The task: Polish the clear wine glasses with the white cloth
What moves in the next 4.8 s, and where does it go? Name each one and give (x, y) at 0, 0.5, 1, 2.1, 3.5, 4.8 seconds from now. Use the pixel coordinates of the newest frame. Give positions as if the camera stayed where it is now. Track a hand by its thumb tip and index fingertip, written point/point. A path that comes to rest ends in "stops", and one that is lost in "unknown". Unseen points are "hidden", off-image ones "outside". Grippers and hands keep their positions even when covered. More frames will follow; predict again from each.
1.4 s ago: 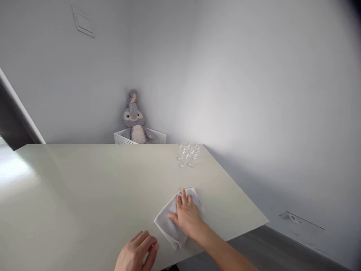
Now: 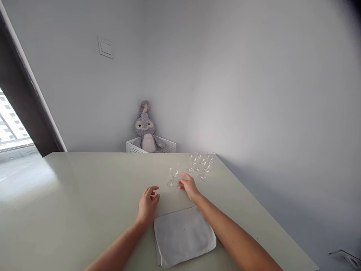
clear wine glass: (174, 177) (162, 180) (160, 182) (132, 175) (75, 184) (75, 184)
clear wine glass: (193, 161) (187, 161) (167, 171) (136, 171) (88, 174) (88, 174)
clear wine glass: hidden hidden hidden (201, 164) (201, 164) (128, 178)
left hand: (158, 194)/(158, 190) (160, 195)/(162, 190) (160, 191)/(156, 183) (139, 183)/(141, 178) (45, 195)/(58, 199) (162, 230)/(157, 233)
right hand: (183, 181)/(181, 174) (183, 173)/(181, 166) (165, 182)/(161, 180) (166, 183)/(163, 182) (177, 189)/(176, 188) (127, 186)/(127, 182)

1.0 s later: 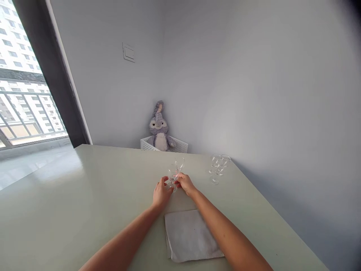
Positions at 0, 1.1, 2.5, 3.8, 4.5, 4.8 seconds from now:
clear wine glass: (172, 179) (147, 170) (101, 171) stops
clear wine glass: (179, 169) (150, 166) (110, 164) stops
clear wine glass: hidden (215, 166) (215, 166) (143, 172) (120, 169) (117, 173)
left hand: (171, 188)/(168, 179) (153, 178)/(154, 173) (78, 178)/(86, 183) (173, 226)/(168, 227) (176, 220)/(175, 218) (173, 221)/(172, 223)
right hand: (177, 179)/(173, 178) (178, 181)/(175, 180) (189, 187)/(188, 187) (142, 179)/(142, 176) (116, 180)/(117, 176) (125, 180)/(125, 175)

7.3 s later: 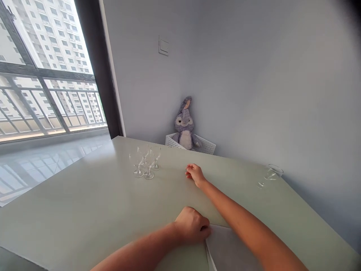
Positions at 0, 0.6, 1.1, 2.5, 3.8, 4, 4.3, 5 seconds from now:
white cloth: (227, 250) (227, 250) (227, 250) (237, 257) (287, 208) (299, 230) (261, 220) (222, 216)
clear wine glass: (271, 175) (272, 177) (236, 168) (166, 166) stops
left hand: (207, 231)/(202, 233) (207, 227)/(199, 229) (207, 226)/(199, 229) (208, 212)/(197, 217) (189, 188)/(187, 197) (177, 182)/(173, 179) (168, 178)/(158, 170) (171, 175)/(158, 165)
right hand: (187, 169)/(187, 166) (264, 183)/(273, 182) (229, 172)/(229, 170) (244, 249)/(243, 248) (275, 200)/(282, 197) (284, 219)/(289, 212) (250, 215)/(247, 206) (211, 208)/(206, 200)

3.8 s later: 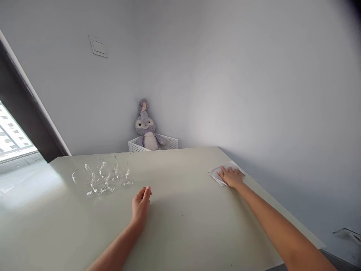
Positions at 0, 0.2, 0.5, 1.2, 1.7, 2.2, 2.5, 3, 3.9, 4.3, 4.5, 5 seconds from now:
white cloth: (226, 173) (232, 185) (211, 188) (183, 198) (182, 198) (190, 186) (172, 207) (174, 203) (175, 206) (177, 197) (175, 204) (185, 182)
clear wine glass: (125, 174) (125, 174) (125, 174) (123, 173) (126, 173) (157, 179) (161, 182) (170, 184) (172, 186) (174, 183) (172, 188) (166, 187)
left hand: (150, 188)/(150, 197) (136, 186)/(132, 185) (127, 186)/(115, 182) (133, 181)/(116, 177) (135, 177)/(125, 173) (158, 182)/(150, 172) (162, 185)/(158, 174) (166, 189)/(170, 180) (167, 191)/(168, 188) (167, 190)/(169, 184) (167, 192)/(166, 194) (163, 190)/(158, 199)
right hand: (219, 171)/(223, 167) (225, 182)/(228, 176) (204, 189)/(203, 183) (174, 197)/(169, 191) (180, 183)/(177, 185) (193, 174)/(186, 175) (172, 194)/(167, 183) (178, 184)/(175, 189) (181, 192)/(175, 190) (181, 182)/(176, 185) (179, 198)/(172, 194) (186, 183)/(179, 179)

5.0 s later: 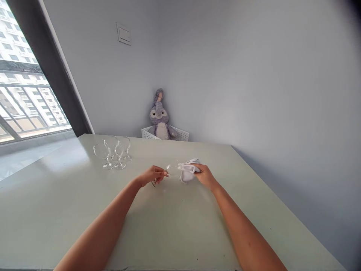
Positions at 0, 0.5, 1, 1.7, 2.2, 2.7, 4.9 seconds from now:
white cloth: (189, 171) (186, 174) (185, 177) (185, 193) (175, 190) (161, 202) (163, 195)
clear wine glass: (171, 171) (179, 177) (178, 173) (172, 170) (168, 165) (151, 159) (216, 149)
left hand: (167, 173)/(162, 181) (179, 182)/(175, 184) (176, 178)/(179, 169) (174, 170)/(176, 163) (172, 167)/(166, 158) (153, 156)/(144, 151) (137, 149)/(129, 147)
right hand: (190, 171)/(184, 166) (181, 174)/(178, 173) (197, 164)/(182, 168) (177, 177)/(175, 185) (174, 181)/(174, 180) (176, 177)/(174, 176) (165, 210)/(165, 207)

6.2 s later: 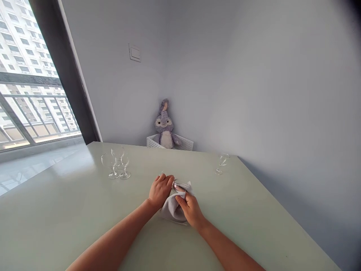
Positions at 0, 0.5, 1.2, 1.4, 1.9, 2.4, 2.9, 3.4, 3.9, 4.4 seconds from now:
white cloth: (175, 205) (180, 200) (183, 193) (181, 196) (183, 204) (182, 205) (197, 177) (193, 195) (177, 203) (178, 211)
clear wine glass: (178, 187) (179, 184) (176, 181) (180, 185) (180, 189) (179, 189) (174, 176) (189, 188) (184, 180) (179, 184)
left hand: (172, 185)/(176, 182) (175, 186)/(173, 183) (171, 183)/(170, 180) (172, 185)/(173, 182) (175, 194)/(174, 191) (177, 194)/(176, 188) (173, 185)/(172, 184) (181, 197)/(185, 195) (181, 192)/(182, 181) (178, 185)/(181, 178)
right hand: (178, 195)/(174, 186) (184, 192)/(184, 182) (190, 185)/(186, 178) (183, 193)/(180, 184) (183, 199)/(178, 192) (183, 197)/(178, 192) (194, 189)/(188, 178) (198, 179)/(191, 183) (188, 189)/(178, 187) (179, 199)/(177, 194)

